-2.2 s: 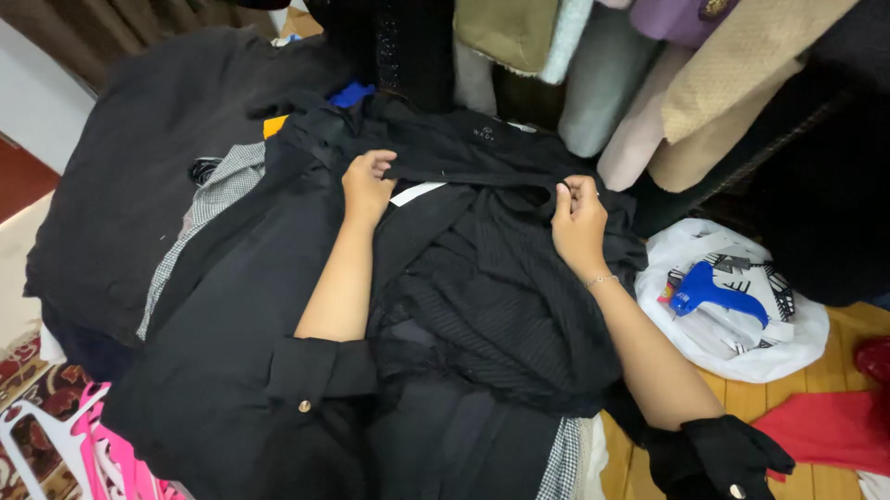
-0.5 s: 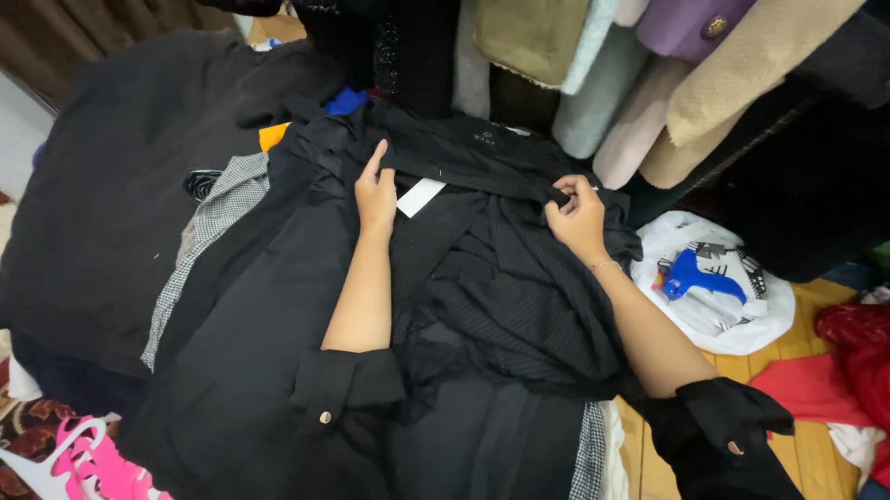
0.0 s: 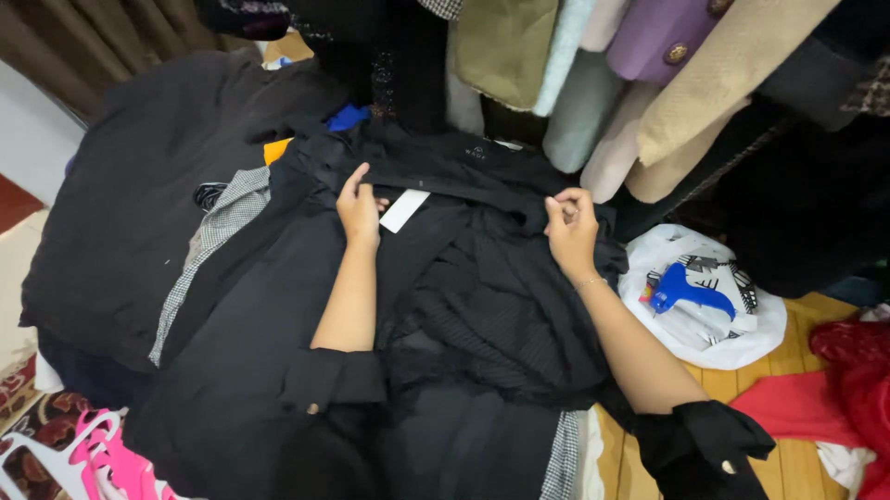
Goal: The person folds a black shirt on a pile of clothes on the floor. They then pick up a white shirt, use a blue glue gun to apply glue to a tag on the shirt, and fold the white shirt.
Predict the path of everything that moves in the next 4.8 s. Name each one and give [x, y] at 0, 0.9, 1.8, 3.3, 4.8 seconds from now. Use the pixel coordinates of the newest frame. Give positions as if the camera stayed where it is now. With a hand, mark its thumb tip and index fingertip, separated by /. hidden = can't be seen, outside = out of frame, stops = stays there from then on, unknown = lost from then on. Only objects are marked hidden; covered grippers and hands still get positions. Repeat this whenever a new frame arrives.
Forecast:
black ribbed shirt with white tag: [480, 292] [485, 263] [466, 273] [443, 307] [389, 332]
left hand: [367, 185]/[365, 165] [401, 95]/[392, 84] [345, 213]/[323, 228] [292, 286]/[298, 288] [27, 340]/[30, 343]
right hand: [553, 199]/[558, 197] [536, 166]/[545, 139] [539, 217]/[542, 196] [366, 430]/[357, 428] outside

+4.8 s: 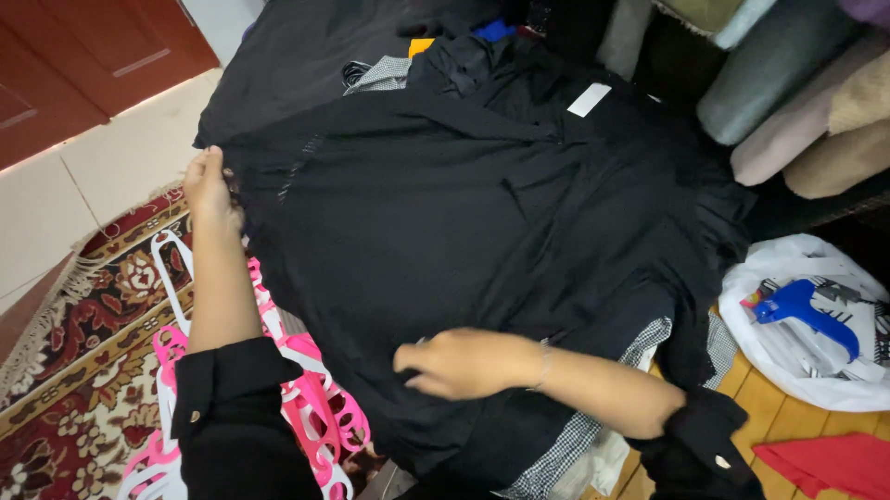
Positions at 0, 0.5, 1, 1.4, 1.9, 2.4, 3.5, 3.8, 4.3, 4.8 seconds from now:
black ribbed shirt with white tag: [487, 236] [494, 242] [504, 240] [509, 239] [500, 249] [501, 255] [501, 269] [501, 266] [501, 259] [505, 243]
left hand: [216, 147]/[216, 151] [326, 186]/[328, 182] [512, 304]/[499, 281] [417, 249]/[425, 247] [307, 281]/[316, 278] [343, 312]/[354, 295] [412, 452]/[402, 437] [448, 417]/[446, 432] [448, 246]/[428, 241] [411, 243]/[408, 230]
right hand: [415, 378]/[397, 373] [417, 326]/[406, 308] [644, 202]/[657, 221] [634, 212]/[622, 223] [651, 248]/[638, 238] [705, 227]/[685, 209] [722, 212]/[704, 212] [741, 242]/[701, 243] [675, 153]/[668, 141] [684, 119]/[679, 115]

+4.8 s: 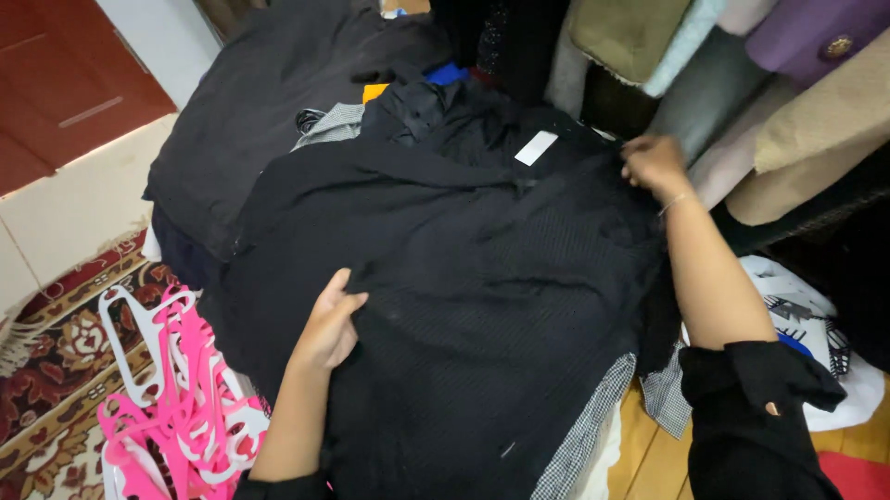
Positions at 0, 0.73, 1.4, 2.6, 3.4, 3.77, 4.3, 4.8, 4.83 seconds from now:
black ribbed shirt with white tag: [466, 285] [468, 295] [458, 298] [456, 282] [451, 297] [462, 298] [461, 294] [460, 282] [459, 281]
left hand: [366, 295]/[363, 282] [306, 319]/[287, 315] [259, 330]/[230, 309] [249, 204]/[243, 202] [235, 248]/[223, 240] [285, 277]/[291, 276] [344, 324]/[342, 314] [348, 229]/[334, 215] [346, 220]/[335, 212]
right hand: [628, 154]/[623, 149] [582, 168]/[606, 131] [426, 495]/[397, 462] [477, 204]/[465, 194] [479, 204]/[470, 196] [513, 192]/[506, 185] [500, 181]/[496, 172] stops

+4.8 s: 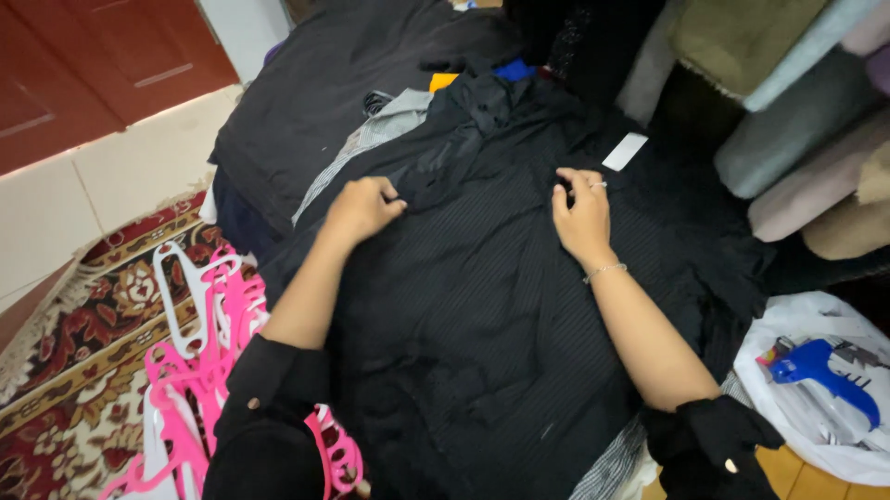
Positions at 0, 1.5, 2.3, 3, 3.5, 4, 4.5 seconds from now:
black ribbed shirt with white tag: [509, 281] [490, 260] [496, 257] [495, 272] [496, 272] [501, 270] [503, 256]
left hand: [404, 206]/[394, 196] [283, 234]/[282, 231] [300, 246]/[294, 240] [278, 237]/[271, 238] [302, 213]/[301, 199] [550, 157]/[560, 148] [565, 115]/[562, 119]
right hand: [559, 189]/[557, 173] [503, 101]/[507, 76] [385, 311]/[412, 302] [438, 381]/[431, 376] [457, 348]/[444, 340] [633, 163]/[630, 153] [664, 174]/[662, 156]

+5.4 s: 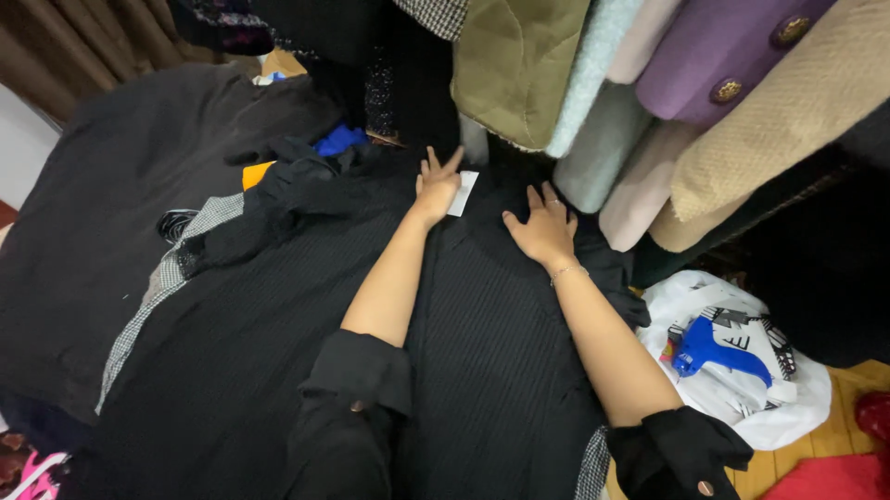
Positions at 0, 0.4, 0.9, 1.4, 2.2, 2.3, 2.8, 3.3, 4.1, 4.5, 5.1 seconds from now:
black ribbed shirt with white tag: [403, 340] [406, 338] [402, 335] [400, 336] [405, 364] [409, 370] [404, 396] [407, 420] [410, 431] [412, 429] [409, 409]
left hand: [455, 181]/[461, 148] [498, 180]/[479, 153] [384, 170]/[372, 160] [403, 174]/[391, 159] [442, 335]/[436, 284] [434, 368]/[428, 305] outside outside outside outside outside/[111, 489]
right hand: [503, 213]/[530, 189] [516, 210]/[528, 194] [514, 213]/[521, 198] [513, 212]/[518, 199] [491, 247]/[484, 236] [491, 249]/[486, 239] [468, 289]/[442, 285] [477, 293]/[469, 292] [418, 420]/[420, 342] outside/[371, 442] outside

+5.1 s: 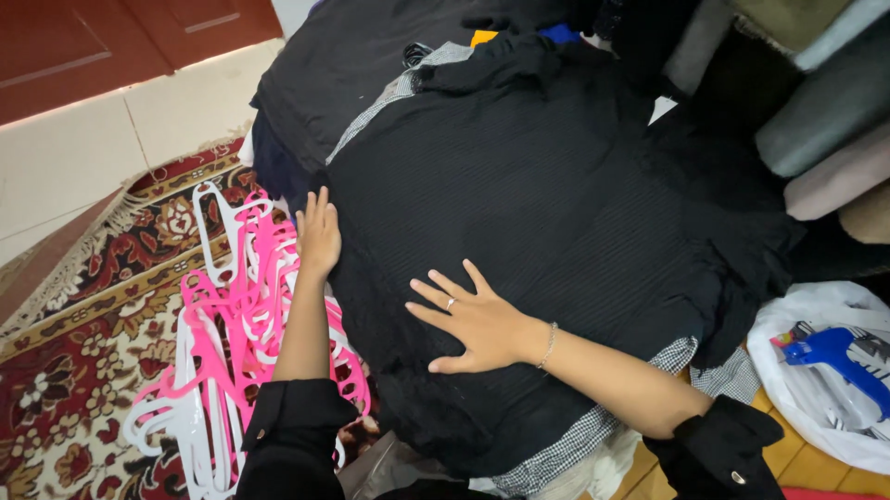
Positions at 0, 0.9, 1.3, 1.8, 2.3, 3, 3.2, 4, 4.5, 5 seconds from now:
left hand: [329, 207]/[324, 189] [325, 214]/[321, 217] [320, 216]/[313, 211] [401, 202]/[411, 191] [350, 256]/[348, 273] [356, 269]/[334, 249] [348, 265]/[331, 247] [348, 265]/[342, 246] [359, 275]/[338, 240] [353, 276]/[332, 239]
right hand: [432, 369]/[410, 309] [403, 343]/[409, 335] [403, 372]/[405, 367] [439, 315]/[431, 283] [374, 301]/[380, 297] [377, 287]/[381, 290] [377, 287]/[379, 291] [380, 285]/[381, 288] [379, 282]/[380, 285] [389, 311]/[376, 287]

